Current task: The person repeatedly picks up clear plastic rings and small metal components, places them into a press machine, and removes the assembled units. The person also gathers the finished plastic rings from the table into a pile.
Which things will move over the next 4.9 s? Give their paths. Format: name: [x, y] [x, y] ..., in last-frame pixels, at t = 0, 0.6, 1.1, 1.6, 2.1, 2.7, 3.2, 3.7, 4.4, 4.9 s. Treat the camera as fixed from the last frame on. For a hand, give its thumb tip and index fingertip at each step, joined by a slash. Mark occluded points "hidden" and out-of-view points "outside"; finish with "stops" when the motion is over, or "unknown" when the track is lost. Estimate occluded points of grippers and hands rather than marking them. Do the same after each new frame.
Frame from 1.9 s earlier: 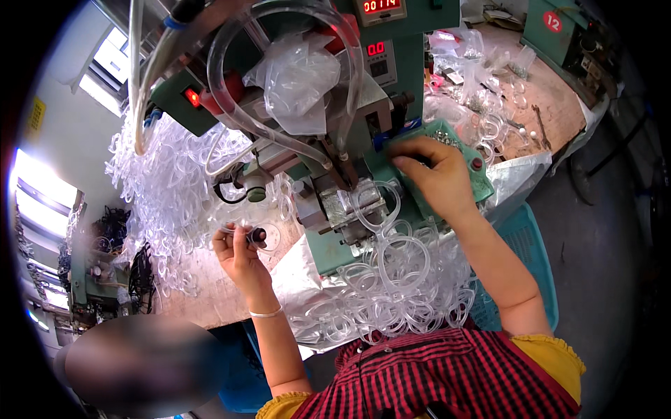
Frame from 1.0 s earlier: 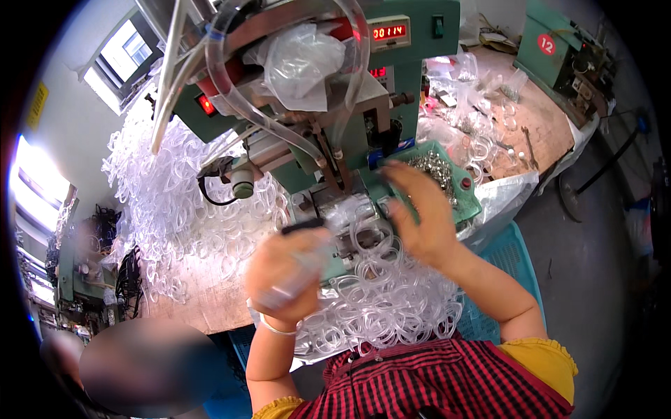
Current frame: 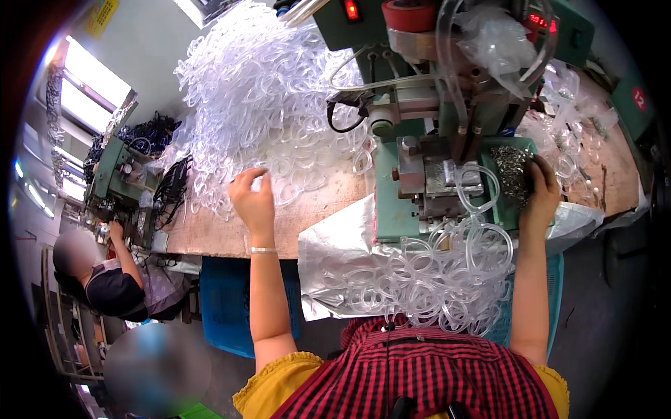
clear plastic double ring: hidden [314, 172] [409, 165] [414, 185] [609, 285] [467, 220] [488, 223] [488, 223] hidden hidden
clear plastic double ring: hidden hidden hidden hidden hidden hidden [300, 165] [334, 160] [488, 214] [485, 219]
left hand: [268, 175]/[265, 172] [304, 169]/[302, 170] [325, 170]/[321, 167] [414, 194]/[411, 183] [425, 232]/[435, 225] [308, 181]/[310, 175] [300, 169]/[299, 172] [319, 165]/[315, 158] [474, 224]/[474, 234] [267, 201]/[259, 187]
right hand: [537, 169]/[537, 160] [545, 222]/[547, 213] [471, 166]/[478, 132] [486, 176]/[491, 150] [479, 167]/[480, 163] [470, 155]/[469, 145] [524, 208]/[524, 197] [470, 165]/[475, 130] [513, 186]/[518, 175] [533, 174]/[534, 165]

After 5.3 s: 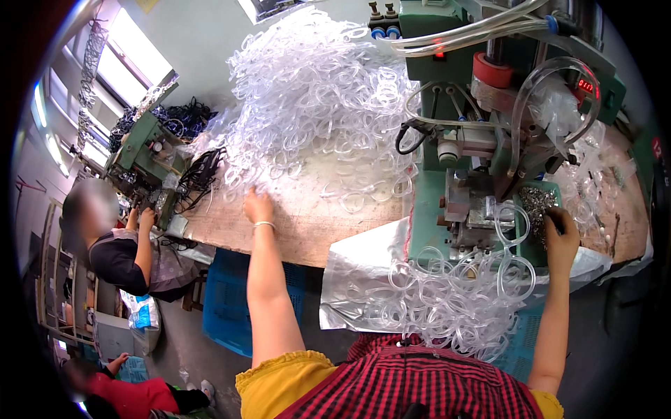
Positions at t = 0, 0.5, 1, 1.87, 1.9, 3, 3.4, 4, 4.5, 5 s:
clear plastic double ring: hidden [341, 177] [406, 185] [504, 249] [504, 250] [502, 256] [502, 256] hidden hidden hidden
clear plastic double ring: hidden hidden hidden hidden hidden [316, 151] [367, 192] [502, 247] [503, 260] [503, 260]
left hand: [266, 191]/[254, 186] [347, 184]/[335, 174] [377, 189]/[381, 169] [484, 265]/[487, 268] [481, 268]/[484, 269] [318, 152]/[309, 158] [359, 187]/[359, 183] [495, 258]/[496, 264] [427, 251]/[438, 247] [368, 215]/[372, 207]
right hand: [552, 220]/[553, 212] [526, 217]/[529, 199] [503, 204]/[509, 172] [521, 197]/[521, 193] [519, 197]/[518, 194] [545, 240]/[546, 229] [502, 202]/[510, 175] [534, 221]/[540, 208] [539, 213]/[540, 206] [553, 189]/[552, 182]

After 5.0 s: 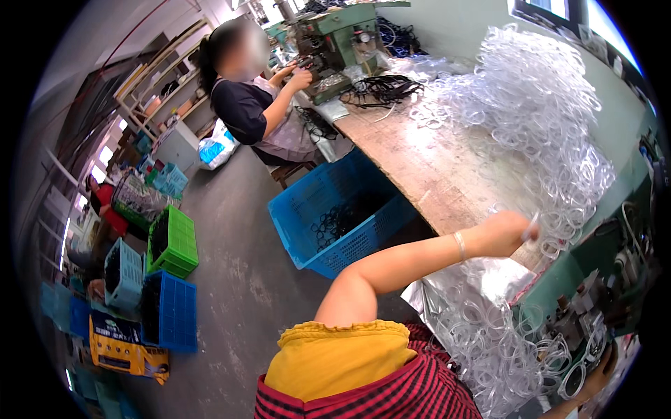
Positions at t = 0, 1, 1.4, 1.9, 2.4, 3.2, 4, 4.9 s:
clear plastic double ring: [530, 227] [565, 238] [622, 322] [593, 363] [588, 362] [588, 362] [588, 362] hidden
clear plastic double ring: hidden hidden hidden hidden [509, 219] [521, 190] [619, 287] [581, 362]
left hand: [520, 245]/[527, 242] [552, 225]/[554, 220] [603, 311]/[605, 305] [568, 360]/[572, 361] [501, 209]/[502, 206] [513, 194]/[520, 182] [611, 286]/[617, 273] [530, 262]/[538, 248]
right hand: [611, 351]/[614, 346] [603, 324]/[620, 312] [592, 346]/[608, 329] [593, 363]/[595, 365] [599, 355]/[603, 352] [585, 385]/[590, 379] [603, 335]/[623, 319] [588, 399]/[593, 389]

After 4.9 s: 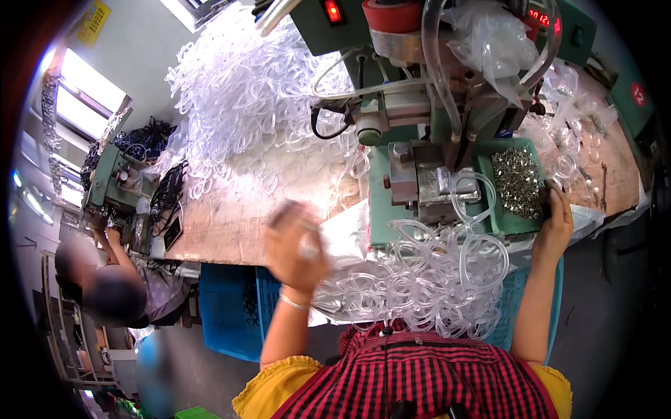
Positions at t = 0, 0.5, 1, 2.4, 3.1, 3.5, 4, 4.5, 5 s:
clear plastic double ring: hidden [272, 169] [316, 178] [461, 227] [459, 228] [459, 228] [459, 228] hidden hidden
clear plastic double ring: hidden hidden hidden hidden hidden [286, 185] [328, 192] [464, 226] [463, 230]
left hand: [317, 226]/[304, 213] [273, 167]/[259, 177] [317, 173]/[317, 172] [442, 258]/[447, 247] [317, 192]/[320, 182] [287, 185]/[288, 181] [293, 200]/[296, 175] [448, 239]/[450, 245] [433, 262]/[440, 257]
right hand: [555, 194]/[549, 182] [519, 181]/[519, 171] [469, 168]/[472, 138] [500, 172]/[505, 163] [504, 182]/[507, 177] [520, 164]/[517, 157] [461, 169]/[468, 138] [504, 182]/[506, 164] [503, 169]/[506, 159]

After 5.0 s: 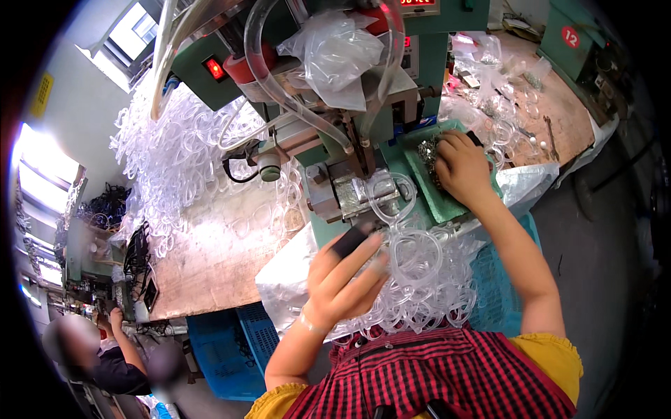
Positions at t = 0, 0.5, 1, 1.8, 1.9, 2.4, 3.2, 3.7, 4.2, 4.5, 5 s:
clear plastic double ring: hidden hidden [265, 212] [269, 186] [326, 220] [401, 219] [410, 223] [410, 223] hidden hidden hidden
clear plastic double ring: hidden hidden hidden hidden hidden hidden hidden [262, 198] [265, 155] [376, 225] [400, 216]
left hand: [380, 264]/[382, 258] [263, 180]/[268, 197] [262, 203]/[259, 188] [248, 202]/[234, 192] [329, 234]/[314, 229] [395, 235]/[396, 242] [251, 204]/[245, 211] [264, 194]/[258, 191] [259, 172]/[244, 160] [365, 233]/[356, 242] [389, 250]/[388, 253]
right hand: [441, 158]/[442, 147] [436, 144]/[431, 137] [449, 190]/[447, 178] [375, 189]/[378, 141] [407, 190]/[403, 155] [475, 137]/[478, 135] [470, 169]/[471, 162] [394, 166]/[398, 138] [371, 175]/[375, 137] [408, 181]/[405, 151] [436, 166]/[435, 153]

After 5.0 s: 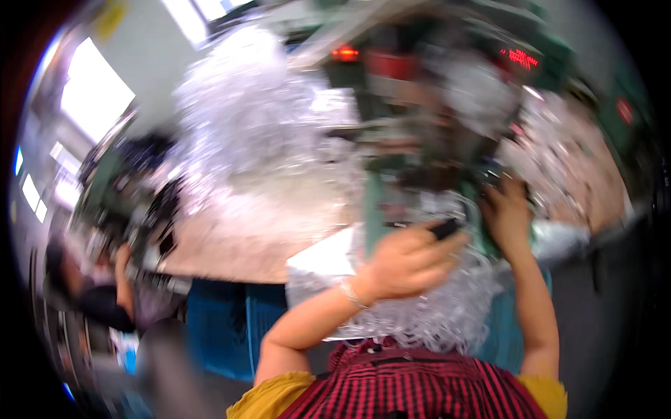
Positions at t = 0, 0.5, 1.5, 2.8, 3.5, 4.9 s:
clear plastic double ring: [459, 236] [464, 252] [464, 252] hidden hidden hidden
clear plastic double ring: hidden hidden [321, 203] [465, 246] [465, 246] hidden
clear plastic double ring: hidden hidden hidden hidden [275, 204] [467, 238]
left hand: [444, 262]/[444, 263] [344, 203]/[340, 196] [323, 198]/[320, 198] [365, 260]/[367, 257] [273, 205]/[277, 201] [456, 250]/[459, 256]
right hand: [491, 205]/[493, 192] [531, 206]/[531, 201] [458, 192]/[468, 163] [512, 205]/[516, 201] [531, 247]/[532, 239] [501, 211]/[507, 204]

